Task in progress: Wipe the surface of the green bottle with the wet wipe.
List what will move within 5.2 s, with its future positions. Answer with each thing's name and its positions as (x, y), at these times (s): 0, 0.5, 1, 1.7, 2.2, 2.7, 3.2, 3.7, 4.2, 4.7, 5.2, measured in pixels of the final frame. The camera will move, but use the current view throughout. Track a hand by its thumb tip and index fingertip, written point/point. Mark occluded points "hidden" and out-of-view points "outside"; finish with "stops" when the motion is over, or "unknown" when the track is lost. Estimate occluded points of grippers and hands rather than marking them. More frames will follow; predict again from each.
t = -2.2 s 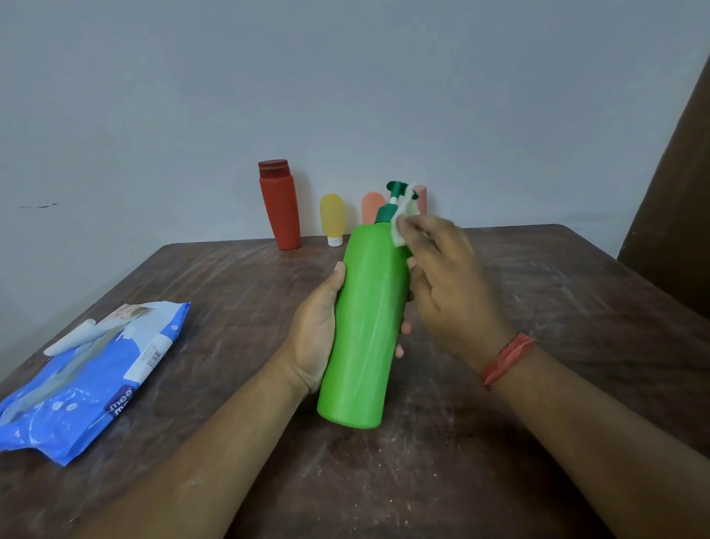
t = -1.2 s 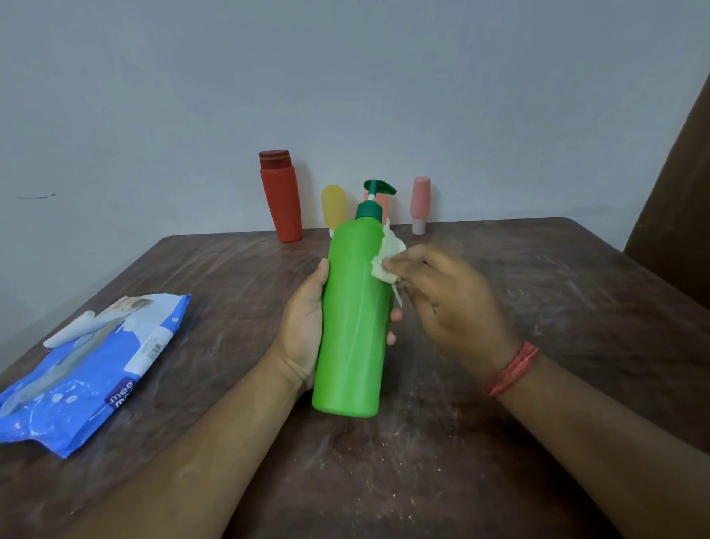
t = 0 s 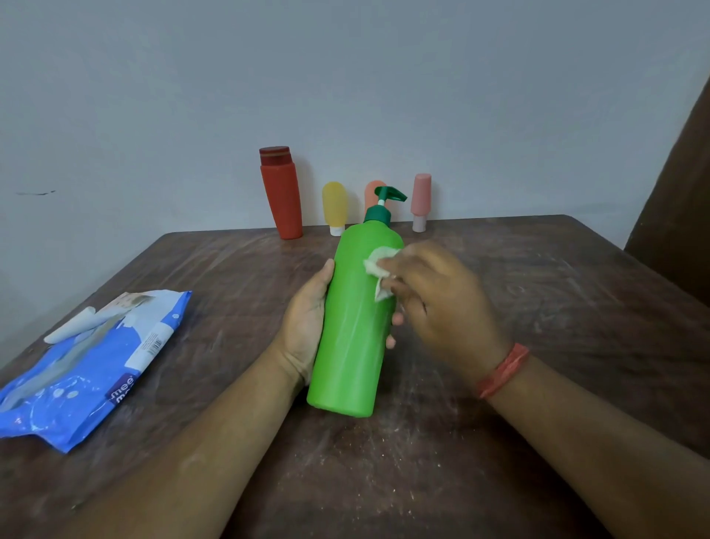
green pump bottle: (356, 309) (359, 311) (352, 311) (369, 313) (372, 319) (367, 316) (357, 308) (353, 301) (316, 288) (320, 289) (339, 291)
white wet wipe: (378, 268) (390, 254) (379, 271) (385, 251) (368, 266) (366, 267) (383, 242) (389, 260) (350, 308) (338, 327) (340, 309)
left hand: (340, 259)/(399, 273) (343, 260)/(405, 275) (338, 261)/(400, 276) (345, 252)/(415, 278) (337, 245)/(411, 262) (328, 246)/(406, 266) (326, 255)/(398, 274) (325, 254)/(388, 271) (276, 256)/(333, 268) (281, 255)/(349, 272) (301, 254)/(359, 272)
right hand: (395, 277)/(381, 260) (405, 263)/(383, 250) (396, 271)/(385, 262) (410, 264)/(390, 234) (394, 282)/(362, 259) (391, 285)/(366, 262) (404, 258)/(392, 240) (392, 276)/(388, 274) (355, 314)/(350, 320) (352, 332)/(339, 316) (367, 319)/(343, 302)

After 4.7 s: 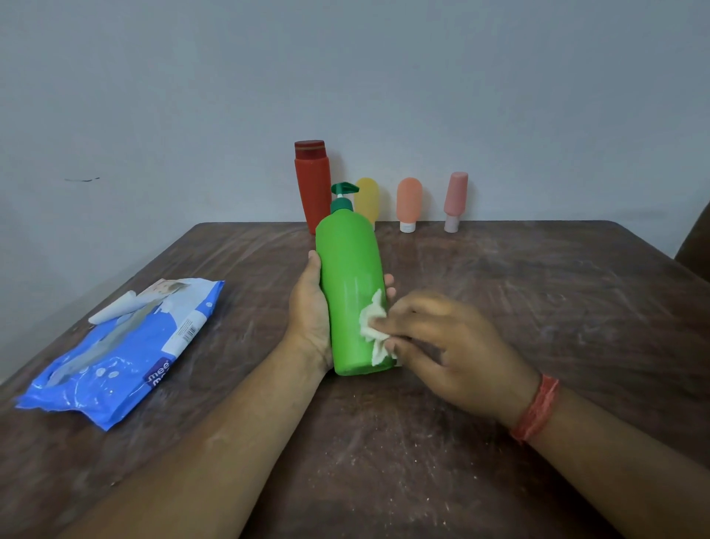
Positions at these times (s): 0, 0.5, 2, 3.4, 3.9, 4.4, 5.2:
green pump bottle: (353, 287) (372, 289) (363, 280) (357, 279) (355, 281) (362, 280) (374, 291)
white wet wipe: (374, 327) (375, 309) (359, 321) (389, 335) (358, 360) (361, 331) (365, 351)
left hand: (315, 250)/(383, 271) (336, 250)/(393, 271) (338, 236)/(385, 266) (315, 249)/(390, 265) (315, 247)/(380, 268) (316, 244)/(374, 259) (338, 240)/(396, 268)
right hand: (388, 333)/(374, 315) (403, 320)/(379, 301) (384, 335)/(364, 320) (395, 329)/(388, 329) (371, 355)/(362, 357) (395, 335)/(370, 326) (397, 364)/(369, 365)

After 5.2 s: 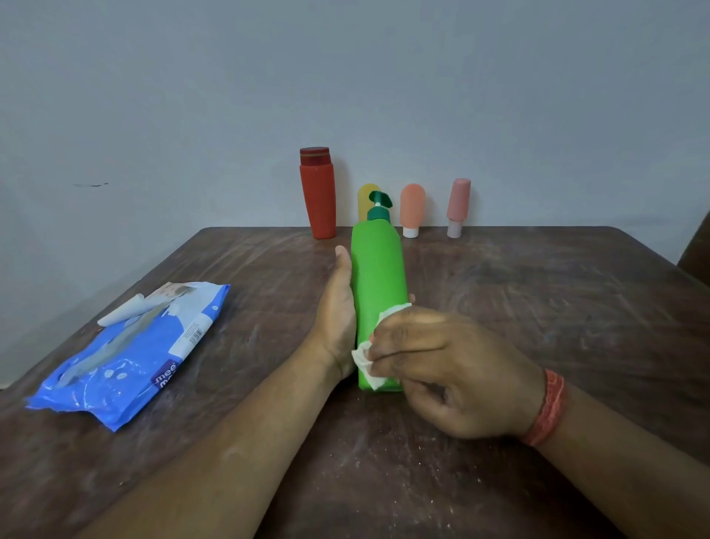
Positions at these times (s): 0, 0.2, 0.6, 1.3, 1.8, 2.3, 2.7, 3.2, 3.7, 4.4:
green pump bottle: (378, 295) (366, 289) (345, 282) (406, 312) (408, 310) (429, 321) (386, 292) (372, 293) (410, 316) (393, 304)
white wet wipe: (369, 353) (372, 362) (376, 332) (458, 252) (407, 267) (434, 230) (359, 360) (371, 334) (410, 249) (425, 251)
left hand: (342, 244)/(400, 272) (326, 252)/(389, 271) (305, 253)/(373, 261) (381, 256)/(443, 285) (366, 240)/(448, 258) (384, 241)/(469, 260) (337, 248)/(404, 265) (334, 250)/(401, 275) (383, 252)/(440, 281) (365, 249)/(427, 273)
right hand: (401, 366)/(373, 367) (400, 370)/(380, 373) (412, 335)/(377, 326) (470, 251)/(459, 233) (437, 274)/(417, 256) (466, 251)/(434, 226) (399, 369)/(358, 373) (401, 339)/(378, 336) (441, 265)/(416, 246) (440, 267)/(423, 247)

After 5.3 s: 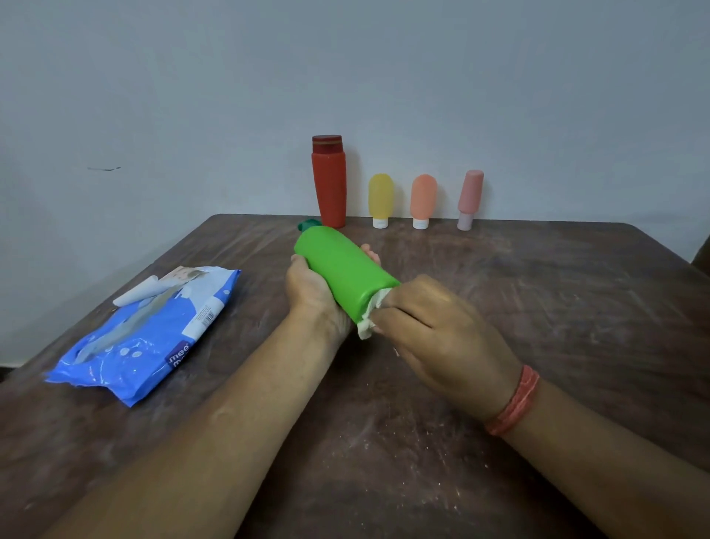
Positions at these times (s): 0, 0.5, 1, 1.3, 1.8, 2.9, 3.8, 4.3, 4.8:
green pump bottle: (343, 268) (349, 274) (350, 276) (352, 281) (351, 266) (392, 263) (400, 259) (490, 215) (544, 175)
white wet wipe: (373, 310) (360, 324) (396, 292) (382, 301) (416, 292) (444, 297) (485, 282) (568, 243) (616, 223)
left hand: (304, 245)/(362, 244) (320, 252)/(371, 259) (313, 249)/(366, 251) (322, 256)/(375, 260) (311, 236)/(380, 235) (372, 239)/(387, 241) (413, 344)/(364, 322) (491, 293)/(447, 260) (539, 238)/(505, 214)
right hand: (384, 310)/(380, 316) (377, 311)/(373, 321) (406, 287)/(406, 296) (400, 285)/(400, 299) (421, 281)/(425, 288) (443, 275)/(448, 269) (492, 282)/(498, 286) (577, 245)/(579, 246) (622, 225)/(627, 227)

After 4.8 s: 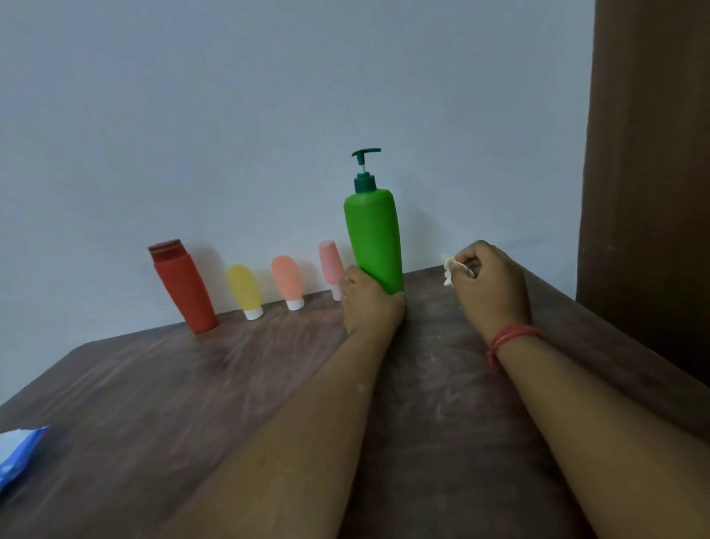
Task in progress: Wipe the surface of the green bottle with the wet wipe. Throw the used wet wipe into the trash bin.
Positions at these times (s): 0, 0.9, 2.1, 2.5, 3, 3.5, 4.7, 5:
green pump bottle: (375, 235) (383, 222) (378, 233) stops
white wet wipe: (450, 268) (460, 266) (376, 357) (266, 420) (281, 334) (279, 275) outside outside
left hand: (399, 295)/(361, 278) (406, 273)/(367, 258) (356, 355)/(360, 339) (240, 384)/(244, 386) (258, 332)/(259, 328) (270, 276)/(271, 278) outside outside
right hand: (458, 268)/(459, 270) (467, 262)/(466, 264) (380, 335)/(368, 331) (267, 403)/(248, 369) (281, 323)/(279, 311) (283, 270)/(273, 257) outside outside

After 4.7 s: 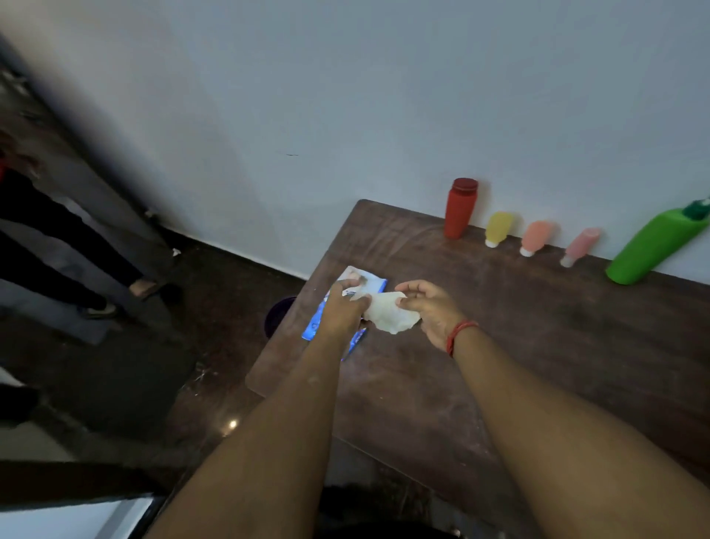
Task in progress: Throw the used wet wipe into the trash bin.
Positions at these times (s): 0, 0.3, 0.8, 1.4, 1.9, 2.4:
white wet wipe: (389, 312) (299, 289) (245, 261) (239, 267) (282, 305) (292, 319)
left hand: (368, 299)/(362, 286) (279, 291)/(291, 278) (226, 260)/(230, 247) (225, 265)/(232, 252) (272, 307)/(277, 293) (281, 321)/(288, 314)
right hand: (397, 304)/(396, 292) (310, 284)/(309, 273) (271, 255)/(267, 248) (251, 271)/(260, 259) (290, 307)/(295, 298) (297, 320)/(305, 316)

